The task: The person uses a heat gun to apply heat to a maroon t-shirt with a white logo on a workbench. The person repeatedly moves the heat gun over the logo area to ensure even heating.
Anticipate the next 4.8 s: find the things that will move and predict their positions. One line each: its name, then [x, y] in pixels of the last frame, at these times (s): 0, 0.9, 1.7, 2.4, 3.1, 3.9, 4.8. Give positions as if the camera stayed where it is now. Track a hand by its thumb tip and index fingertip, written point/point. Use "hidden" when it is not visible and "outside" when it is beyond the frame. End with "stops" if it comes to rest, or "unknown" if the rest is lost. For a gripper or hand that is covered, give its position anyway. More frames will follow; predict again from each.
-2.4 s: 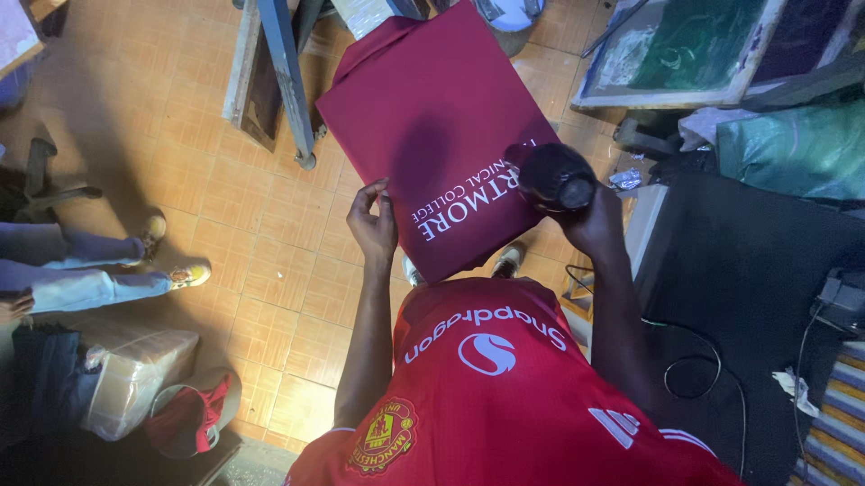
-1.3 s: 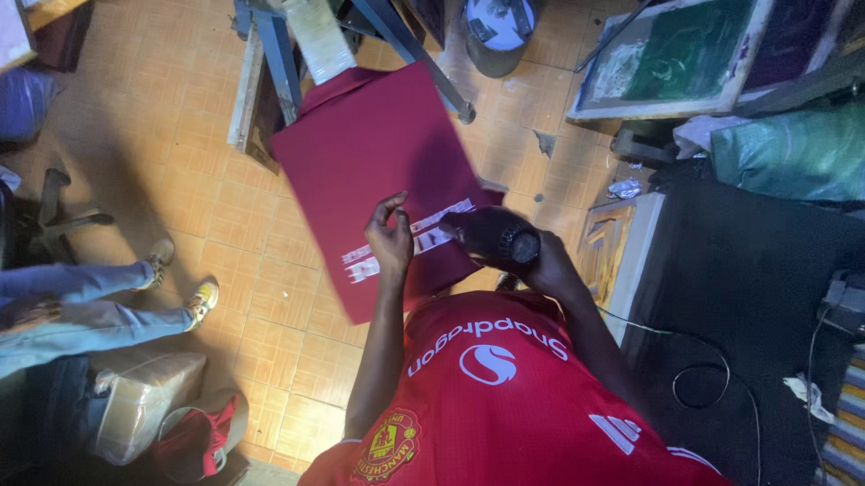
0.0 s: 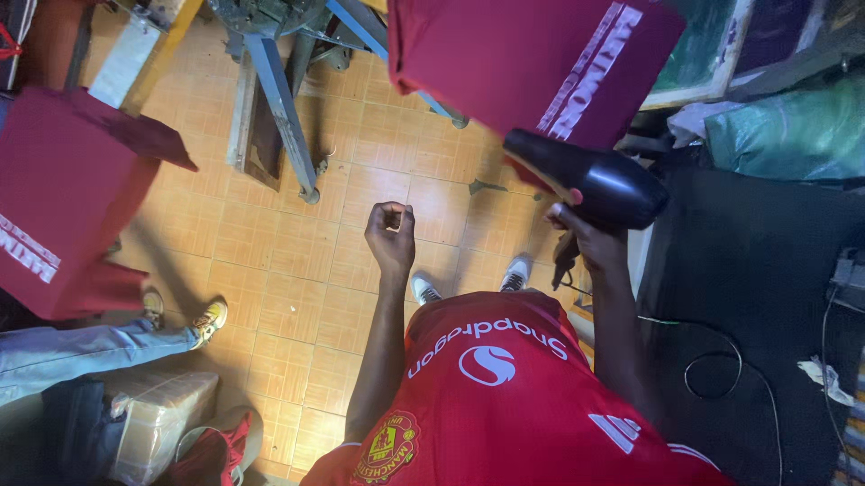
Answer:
black hair dryer (heat gun): [595, 182] [477, 224] [535, 183] [455, 228] [555, 170] [450, 243] [550, 189]
maroon t-shirt with white logo: [70, 200] [28, 117] stops
maroon t-shirt with white logo: [534, 61] [446, 149] [422, 163] stops
rotating screen-printing press: [270, 11] [250, 23] [242, 15] stops
left hand: [408, 208]/[404, 212] [381, 217]/[380, 211] [377, 220]/[375, 211] [378, 219]/[377, 209] [382, 220]/[379, 210] [373, 219]/[372, 209] [377, 215]/[377, 203]
right hand: [550, 208]/[561, 208] [491, 250]/[494, 236] [539, 211]/[552, 192] [476, 251]/[473, 227] [555, 194]/[570, 185] [469, 268]/[472, 248] [549, 222]/[565, 194]

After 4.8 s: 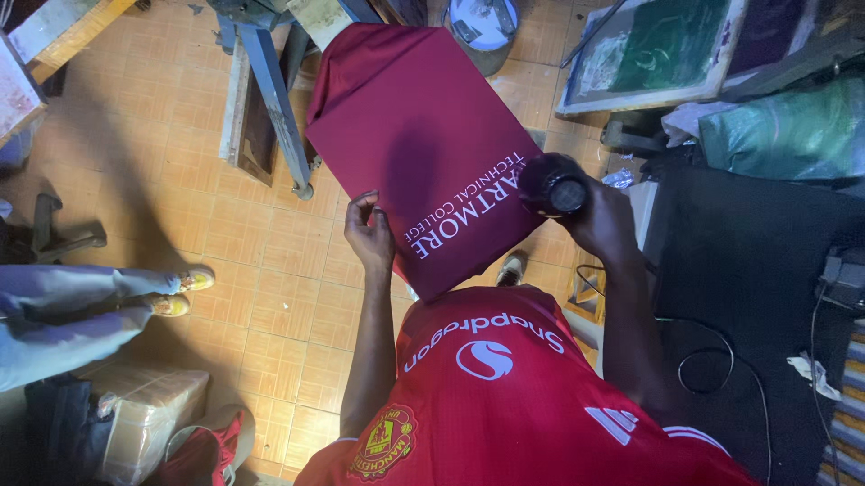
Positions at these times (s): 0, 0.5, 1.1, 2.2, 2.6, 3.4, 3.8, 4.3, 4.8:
black hair dryer (heat gun): [553, 186] [484, 234] [511, 181] [474, 189] [540, 158] [538, 163] [500, 218] [442, 249] [540, 179]
left hand: [377, 211]/[377, 199] [380, 208]/[381, 196] [380, 212]/[379, 201] [373, 216]/[371, 204] [379, 213]/[376, 200] [380, 219]/[379, 205] [381, 214]/[382, 204] [358, 233]/[356, 222] [373, 221]/[375, 208]
right hand: [551, 219]/[567, 191] [493, 258]/[495, 233] [527, 206]/[533, 194] [476, 226]/[489, 197] [537, 181]/[558, 177] [538, 195]/[554, 178] [507, 248]/[517, 227] [457, 274]/[460, 247] [541, 207]/[557, 191]

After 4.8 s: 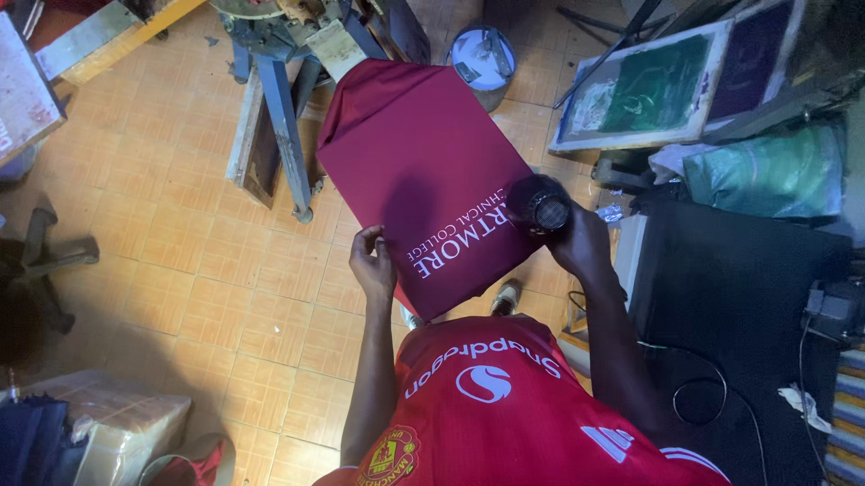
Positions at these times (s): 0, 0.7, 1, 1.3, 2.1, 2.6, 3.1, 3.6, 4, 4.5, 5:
black hair dryer (heat gun): [539, 205] [442, 261] [502, 206] [525, 212] [529, 208] [469, 253] [517, 224] [531, 223] [551, 197] [487, 235] [531, 205]
maroon t-shirt with white logo: [432, 184] [432, 184] [432, 184] [432, 184] [432, 184] [349, 225] [209, 247] [115, 211] [70, 162] [54, 138] [57, 120]
maroon t-shirt with white logo: hidden hidden hidden hidden hidden hidden [628, 26] [566, 62] [507, 132] [475, 157] [457, 177]
rotating screen-printing press: [265, 26] [265, 26] [265, 26] [265, 26] [265, 26] [278, 25] [280, 18] [297, 0] [289, 19] [279, 26] [279, 27]
left hand: [378, 241]/[380, 228] [370, 247]/[371, 235] [381, 249]/[379, 232] [378, 246]/[377, 229] [378, 251]/[376, 235] [384, 239]/[383, 221] [410, 243]/[413, 230] [465, 238]/[471, 215] [436, 231]/[438, 209] [404, 230]/[404, 209] [402, 231]/[403, 211]
right hand: [540, 232]/[556, 217] [459, 289]/[460, 259] [519, 234]/[523, 222] [529, 241]/[537, 219] [534, 235]/[543, 213] [472, 282]/[478, 268] [489, 254]/[492, 250] [510, 248]/[512, 242] [531, 232]/[548, 214] [496, 264]/[505, 247] [537, 233]/[548, 224]

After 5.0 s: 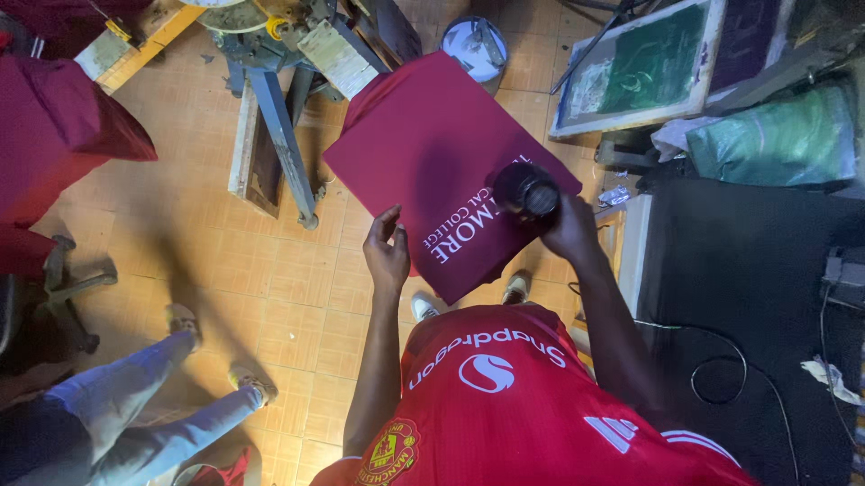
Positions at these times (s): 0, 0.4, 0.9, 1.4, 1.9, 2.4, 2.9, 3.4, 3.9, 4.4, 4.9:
black hair dryer (heat gun): [526, 192] [555, 167] [482, 214] [522, 199] [562, 190] [461, 251] [518, 222] [469, 255] [500, 199] [540, 180] [484, 214]
rotating screen-printing press: [251, 35] [249, 55] stops
left hand: [399, 229]/[398, 208] [399, 227]/[399, 208] [400, 227]/[400, 209] [402, 230]/[400, 215] [399, 232]/[398, 217] [399, 235]/[399, 221] [395, 242]/[392, 238] [385, 240]/[383, 237] [383, 251]/[381, 244] [393, 254]/[393, 243] [395, 252]/[393, 239]
right hand: [534, 219]/[545, 210] [551, 192]/[565, 188] [486, 245]/[497, 223] [533, 227]/[539, 217] [546, 220]/[574, 207] [482, 280]/[481, 255] [524, 248]/[537, 237] [478, 286]/[487, 259] [493, 234]/[511, 210] [522, 214]/[547, 192] [486, 249]/[495, 223]

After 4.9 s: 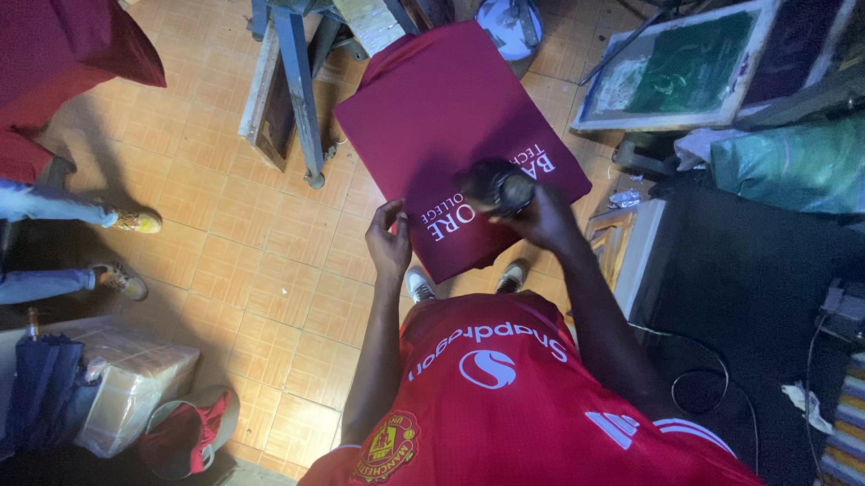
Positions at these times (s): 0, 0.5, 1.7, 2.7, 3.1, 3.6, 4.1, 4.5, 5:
black hair dryer (heat gun): [499, 188] [575, 153] [539, 186] [520, 195] [574, 187] [487, 207] [530, 212] [570, 210] [596, 189]
maroon t-shirt with white logo: [57, 61] [57, 61] [57, 61] [57, 61] [57, 61] [57, 61] outside hidden hidden
maroon t-shirt with white logo: [459, 146] [459, 146] [459, 146] [459, 146] [459, 146] [458, 146] [322, 201] [204, 205] [114, 150]
maroon t-shirt with white logo: hidden hidden hidden hidden hidden hidden hidden [657, 6] [568, 56]
rotating screen-printing press: [284, 4] [284, 4] [284, 4] [284, 4] [284, 4] [306, 5] [312, 1] outside outside
left hand: [402, 215]/[401, 201] [405, 211]/[406, 194] [398, 213]/[401, 202] [414, 206]/[410, 186] [413, 200]/[409, 179] [406, 201]/[402, 182] [409, 207]/[401, 194] [433, 210]/[434, 203] [465, 211]/[466, 200]
right hand: [496, 224]/[508, 198] [565, 190]/[589, 171] [536, 219]/[554, 208] [509, 228]/[523, 205] [554, 211]/[577, 206] [502, 239]/[508, 219] [511, 254]/[526, 236] [546, 232]/[528, 219] [556, 214]/[553, 221]

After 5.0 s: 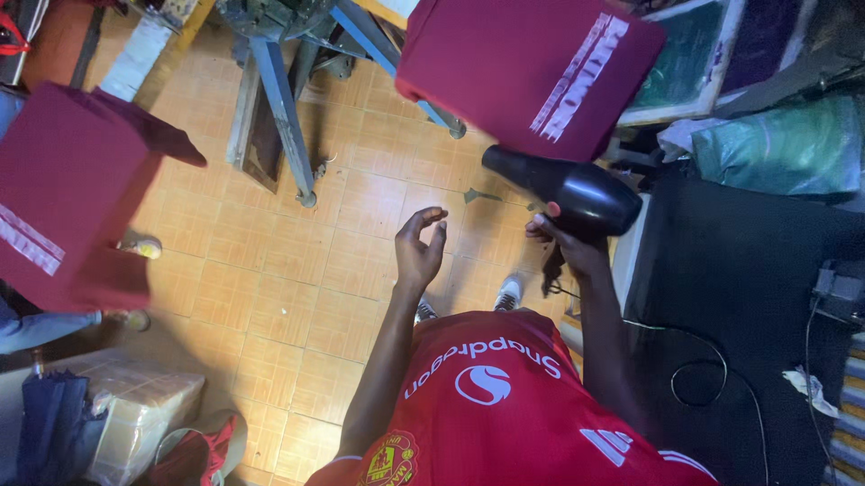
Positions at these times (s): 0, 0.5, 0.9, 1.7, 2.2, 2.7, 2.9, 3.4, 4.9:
black hair dryer (heat gun): [570, 190] [483, 213] [475, 202] [533, 165] [454, 206] [427, 230] [464, 212] [546, 166] [440, 242]
maroon t-shirt with white logo: [74, 196] [45, 133] [13, 144] stops
maroon t-shirt with white logo: [527, 65] [455, 142] [439, 153] [418, 166] stops
rotating screen-printing press: [265, 14] [257, 29] [250, 43] [244, 60] stops
left hand: [442, 223]/[442, 211] [416, 212]/[415, 196] [399, 213]/[402, 201] [401, 212]/[402, 199] [385, 216]/[384, 204] [383, 220]/[385, 210] [390, 217]/[392, 207] [409, 216]/[411, 206] [363, 232]/[368, 221]
right hand: [534, 218]/[532, 225] [471, 251]/[488, 216] [471, 239]/[484, 211] [522, 199]/[546, 187] [460, 240]/[467, 221] [434, 263]/[445, 238] [459, 245]/[474, 227] [539, 197]/[556, 186] [444, 279]/[454, 252]

